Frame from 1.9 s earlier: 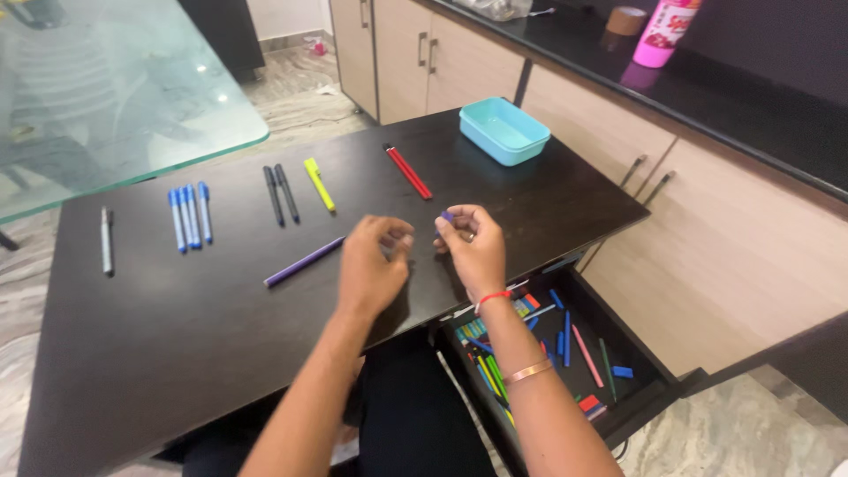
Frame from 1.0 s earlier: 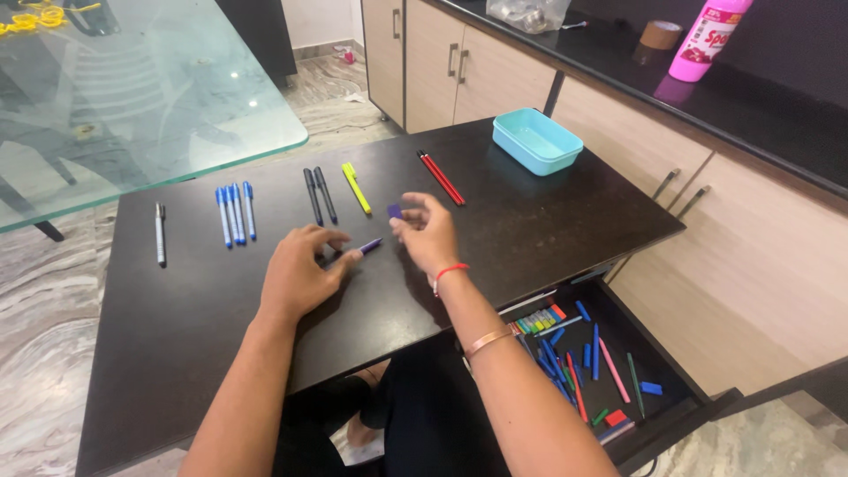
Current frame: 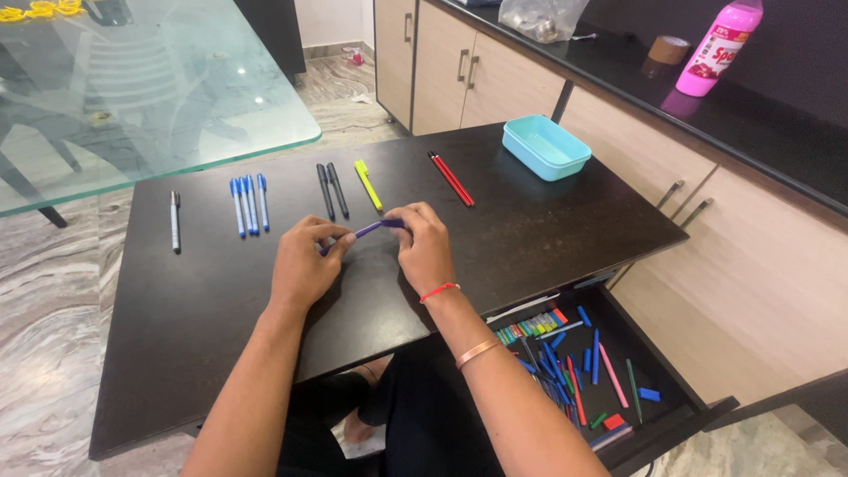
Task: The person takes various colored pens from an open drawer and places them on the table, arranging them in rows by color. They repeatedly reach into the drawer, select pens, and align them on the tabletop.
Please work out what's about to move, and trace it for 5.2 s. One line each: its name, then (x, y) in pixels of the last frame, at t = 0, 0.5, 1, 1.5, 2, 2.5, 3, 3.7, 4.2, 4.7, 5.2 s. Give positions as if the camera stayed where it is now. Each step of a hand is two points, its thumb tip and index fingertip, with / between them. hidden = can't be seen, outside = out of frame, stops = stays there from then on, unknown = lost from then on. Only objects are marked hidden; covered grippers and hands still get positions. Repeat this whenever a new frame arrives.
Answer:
purple pen: (352, 237) (348, 237) (342, 231) (344, 218) (388, 177) (380, 178) (373, 180) (380, 184) stops
purple pen cap: (392, 223) (365, 229) (359, 221) (324, 189) (379, 148) (374, 164) (366, 164) (374, 165) stops
left hand: (354, 238)/(350, 230) (346, 237)/(343, 232) (342, 230)/(338, 225) (343, 216)/(342, 212) (346, 214)/(331, 201) (345, 217)/(334, 209) (347, 220)/(336, 214) (358, 224)/(350, 220) (518, 208)/(508, 206) (524, 219)/(515, 225) (522, 218)/(515, 226)
right hand: (396, 230)/(388, 216) (381, 237)/(374, 220) (373, 241)/(369, 216) (361, 246)/(367, 236) (392, 203)/(397, 196) (387, 189)/(389, 183) (377, 185)/(382, 182) (488, 225)/(489, 234) (510, 217)/(507, 223) (562, 268)/(556, 258) (573, 437)/(614, 382)

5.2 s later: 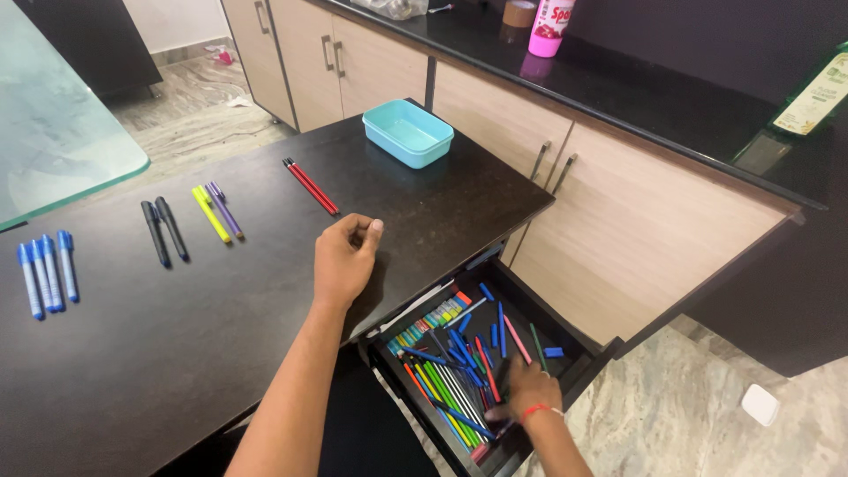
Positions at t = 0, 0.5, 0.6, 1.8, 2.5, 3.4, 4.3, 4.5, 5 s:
orange-red pen: (488, 370) (491, 357) (491, 356) (445, 213) (344, 217) (161, 299) (171, 331) stops
left hand: (378, 224)/(375, 233) (376, 223)/(373, 233) (376, 223)/(373, 233) (380, 221)/(381, 212) (346, 210)/(348, 207) (172, 302)/(168, 288) (324, 247)/(320, 243) (356, 234)/(351, 229) (360, 240)/(353, 238)
right hand: (491, 420)/(519, 354) (488, 391)/(512, 345) (495, 379)/(508, 347) (442, 226)/(453, 223) (369, 214)/(362, 215) (341, 219)/(345, 224) (343, 221)/(347, 222) (350, 215)/(355, 216) (482, 279)/(476, 281)

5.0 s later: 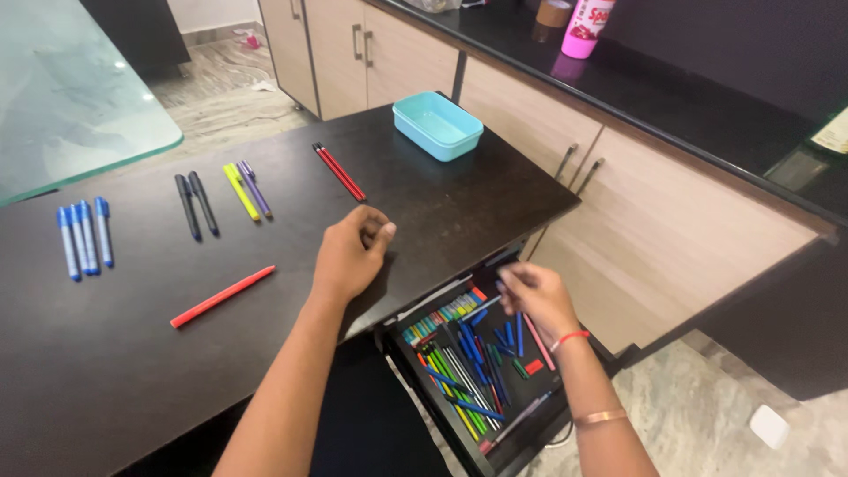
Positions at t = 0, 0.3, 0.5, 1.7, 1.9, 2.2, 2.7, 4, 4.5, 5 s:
orange-red pen: (223, 297) (223, 297) (223, 297) (223, 297) (223, 297) (254, 345) (219, 252) (221, 260) (219, 255) (204, 238)
orange-red pen cap: (533, 367) (534, 370) (533, 371) (419, 230) (387, 231) (390, 231) (341, 221) (257, 239) (243, 235) (186, 209)
left hand: (391, 228)/(384, 226) (384, 223)/(379, 226) (383, 223)/(379, 227) (361, 207)/(362, 209) (336, 220)/(333, 220) (298, 345)/(276, 316) (233, 253)/(225, 246) (227, 257)/(221, 253) (223, 253)/(214, 255) (198, 233)/(200, 225)
right hand: (505, 277)/(499, 279) (547, 373)/(542, 362) (541, 388)/(541, 369) (404, 231)/(414, 227) (375, 230)/(382, 229) (374, 230)/(383, 225) (334, 230)/(337, 214) (254, 246)/(253, 222) (233, 247)/(239, 216) (218, 274)/(225, 263)

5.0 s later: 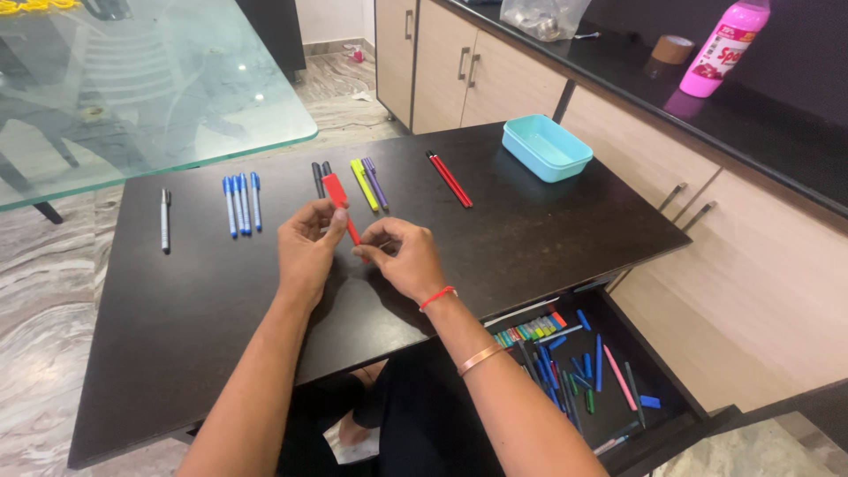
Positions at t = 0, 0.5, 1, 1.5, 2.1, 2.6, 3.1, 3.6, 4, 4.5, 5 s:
orange-red pen: (346, 216) (391, 172) (380, 178) (390, 184) stops
orange-red pen cap: (334, 189) (384, 147) (374, 163) (383, 166) stops
left hand: (343, 211)/(344, 204) (343, 210)/(336, 209) (342, 210)/(337, 214) (352, 216)/(349, 220) (503, 198)/(499, 201) (507, 215)/(502, 220) stops
right hand: (355, 249)/(361, 241) (396, 190)/(399, 187) (384, 185)/(387, 180) (453, 221)/(450, 231) (525, 204)/(513, 209) (582, 303)/(574, 303) (587, 455)/(590, 456) (580, 432)/(573, 424) (549, 443)/(544, 431) (568, 404)/(575, 395) (623, 338)/(625, 328)

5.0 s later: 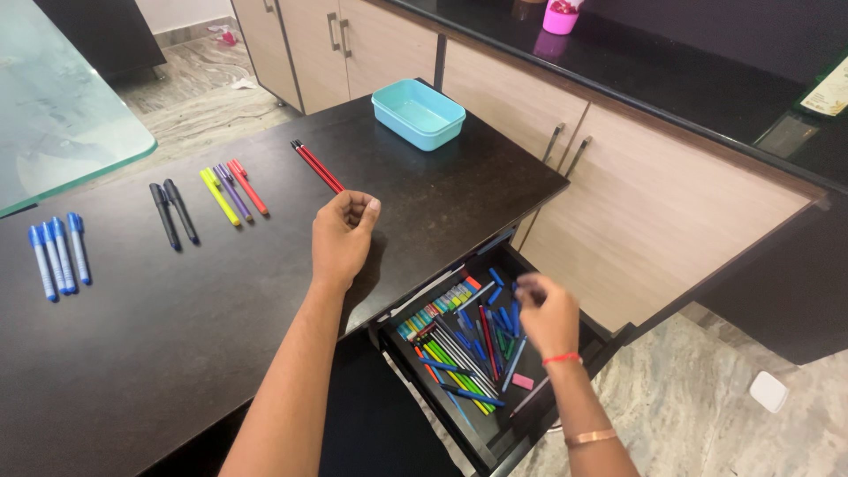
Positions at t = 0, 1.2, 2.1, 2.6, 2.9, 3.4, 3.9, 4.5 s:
blue pen with black grip: (525, 294) (548, 305) (353, 194) (207, 273) (106, 317) (122, 346) stops
left hand: (376, 202)/(374, 207) (378, 201)/(376, 205) (370, 199)/(370, 196) (275, 251)/(274, 236) (192, 283)/(194, 272) (200, 250)/(201, 243) (345, 257)/(347, 249) (339, 246)/(339, 240)
right hand: (520, 292)/(521, 281) (546, 306)/(550, 302) (374, 200)/(368, 199) (361, 199)/(370, 203) (355, 201)/(363, 206) (355, 201)/(364, 206) (357, 200)/(365, 208) (499, 303)/(497, 294)

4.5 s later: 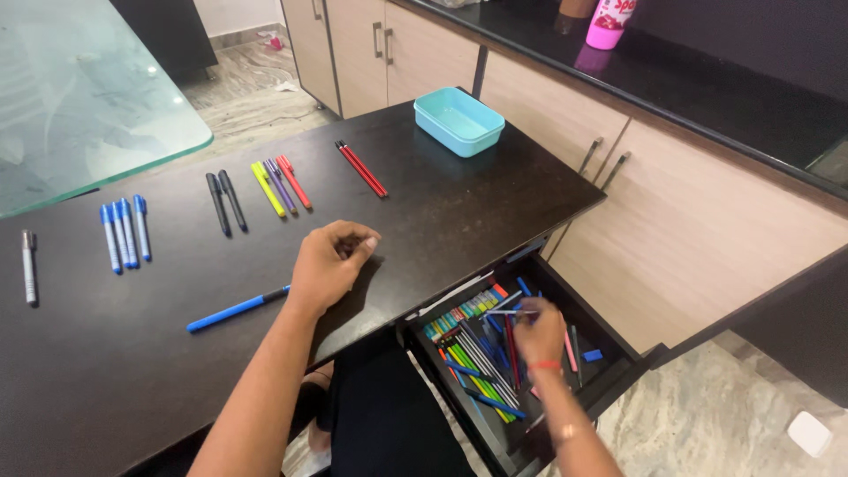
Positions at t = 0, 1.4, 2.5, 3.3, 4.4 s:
blue pen with black grip: (242, 307) (242, 307) (167, 264) (170, 272) (149, 253)
blue pen cap: hidden (385, 199) (343, 208) (274, 230) (217, 211)
left hand: (374, 241)/(373, 236) (356, 232)/(358, 225) (236, 250)/(227, 242) (238, 254)/(233, 248) (216, 240)/(213, 229)
right hand: (524, 310)/(522, 301) (380, 205)/(386, 205) (342, 206)/(343, 203) (275, 228)/(279, 221) (244, 268)/(248, 253)

